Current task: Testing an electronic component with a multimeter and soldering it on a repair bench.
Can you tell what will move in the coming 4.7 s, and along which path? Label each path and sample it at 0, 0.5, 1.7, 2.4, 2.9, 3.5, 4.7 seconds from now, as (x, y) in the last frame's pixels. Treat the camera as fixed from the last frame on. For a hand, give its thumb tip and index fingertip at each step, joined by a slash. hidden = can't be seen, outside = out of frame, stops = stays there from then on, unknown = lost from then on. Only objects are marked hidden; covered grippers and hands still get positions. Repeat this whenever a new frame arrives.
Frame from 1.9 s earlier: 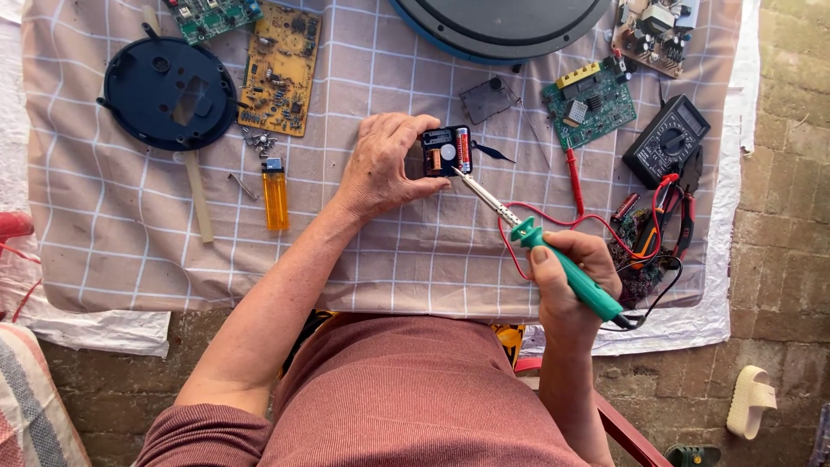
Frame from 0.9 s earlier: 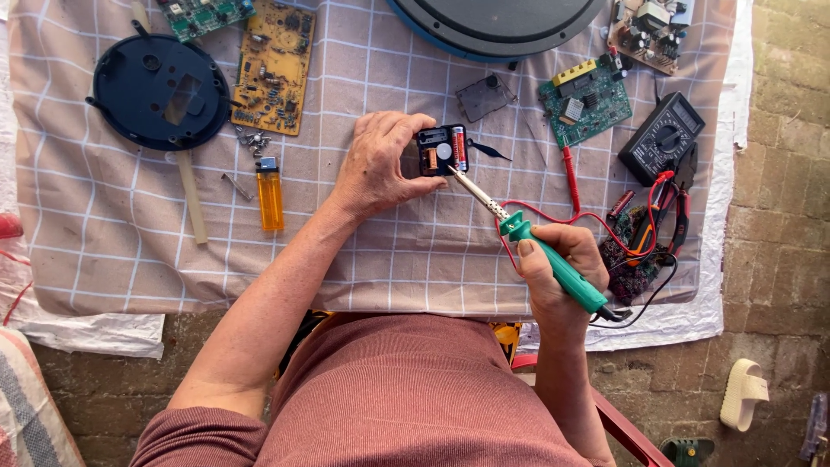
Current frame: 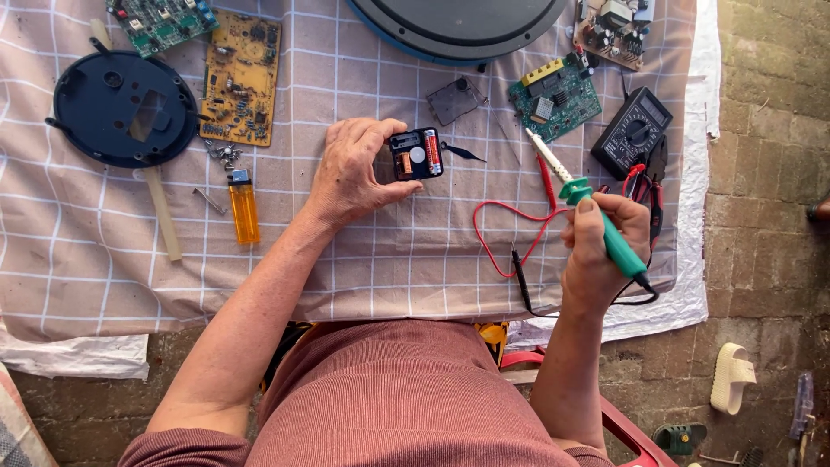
green-handled soldering iron: (586, 204) (579, 178) (596, 184) (621, 175) (638, 161) (627, 159) (507, 234)
red multimeter probe: (546, 179) (546, 179) (546, 179) (546, 179) (546, 179) (561, 173) (562, 173)
right hand: (587, 201)/(595, 200) (581, 173)/(591, 174) (601, 177)/(606, 179) (624, 171)/(628, 174) (642, 156)/(644, 159) (632, 151)/(634, 156) (513, 229)/(521, 228)

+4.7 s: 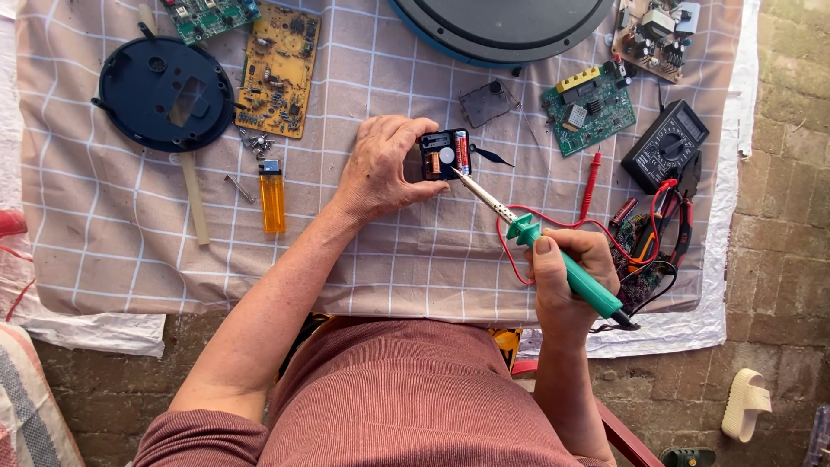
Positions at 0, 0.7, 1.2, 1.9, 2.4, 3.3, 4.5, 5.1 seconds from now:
green-handled soldering iron: (534, 240) (531, 236) (559, 238) (660, 171) (656, 172) (546, 238) (507, 222) (504, 221)
right hand: (541, 235)/(549, 235) (538, 230)/(545, 231) (567, 229)/(563, 241) (672, 160)/(670, 170) (667, 163)/(664, 174) (557, 236)/(561, 231) (503, 218)/(514, 217) (507, 218)/(517, 215)

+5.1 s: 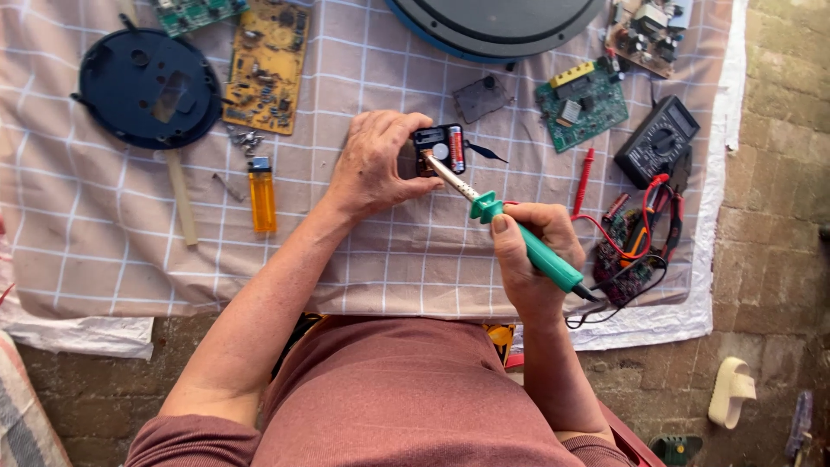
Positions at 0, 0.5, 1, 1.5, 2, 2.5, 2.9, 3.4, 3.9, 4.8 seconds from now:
green-handled soldering iron: (501, 218) (654, 174) (651, 145) (647, 139) (661, 166) (546, 219) (526, 208) (524, 205) (588, 203) (669, 155)
right hand: (504, 215)/(514, 212) (668, 168)/(659, 178) (665, 133)/(659, 144) (661, 129)/(657, 145) (681, 159)/(674, 170) (552, 212)/(557, 212) (534, 199)/(542, 202) (530, 198)/(540, 200) (598, 196)/(599, 201) (686, 141)/(680, 153)

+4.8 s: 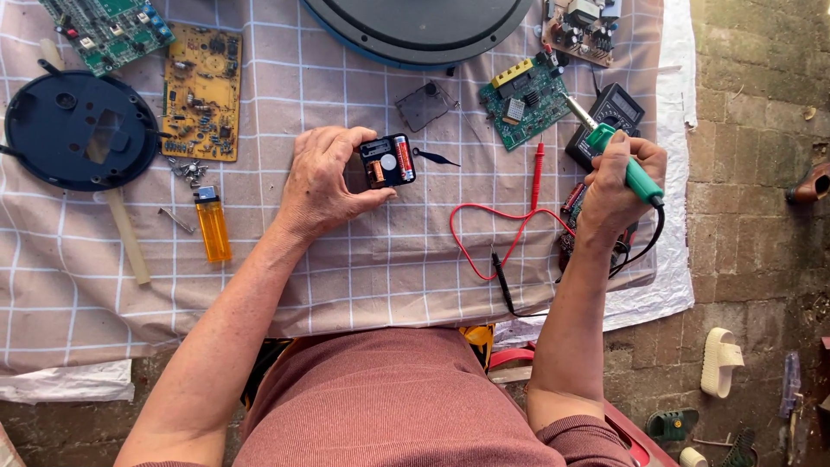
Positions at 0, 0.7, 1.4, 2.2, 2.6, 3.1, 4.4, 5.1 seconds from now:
green-handled soldering iron: (610, 147) (609, 147) (488, 244) (480, 237) (521, 232) (619, 168) (614, 168) (475, 238)
right hand: (622, 132)/(619, 144) (620, 143)/(617, 154) (498, 235)/(504, 237) (489, 225)/(497, 232) (531, 219)/(535, 228) (635, 158)/(632, 172) (626, 164)/(622, 174) (485, 225)/(490, 230)

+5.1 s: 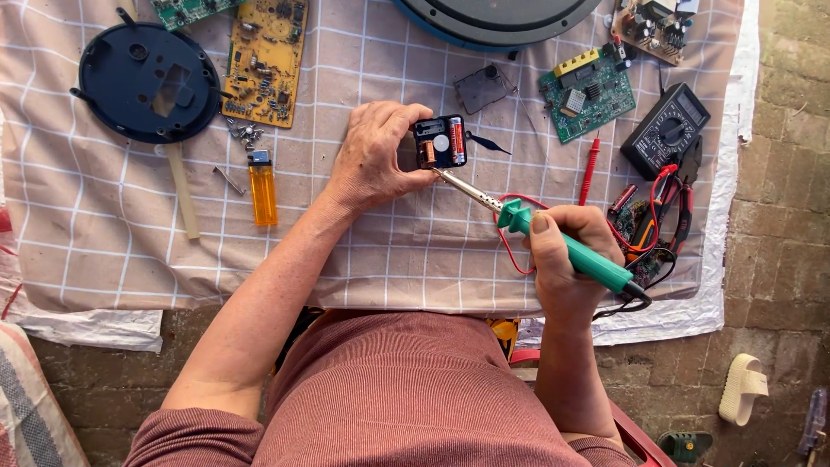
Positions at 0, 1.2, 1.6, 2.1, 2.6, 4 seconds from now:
green-handled soldering iron: (528, 224) (670, 184) (675, 175) (671, 172) (662, 171) (543, 245)
right hand: (541, 212)/(545, 218) (690, 181)/(680, 189) (692, 166)/(686, 176) (687, 160)/(679, 173) (677, 165)/(672, 175) (557, 242)/(558, 238)

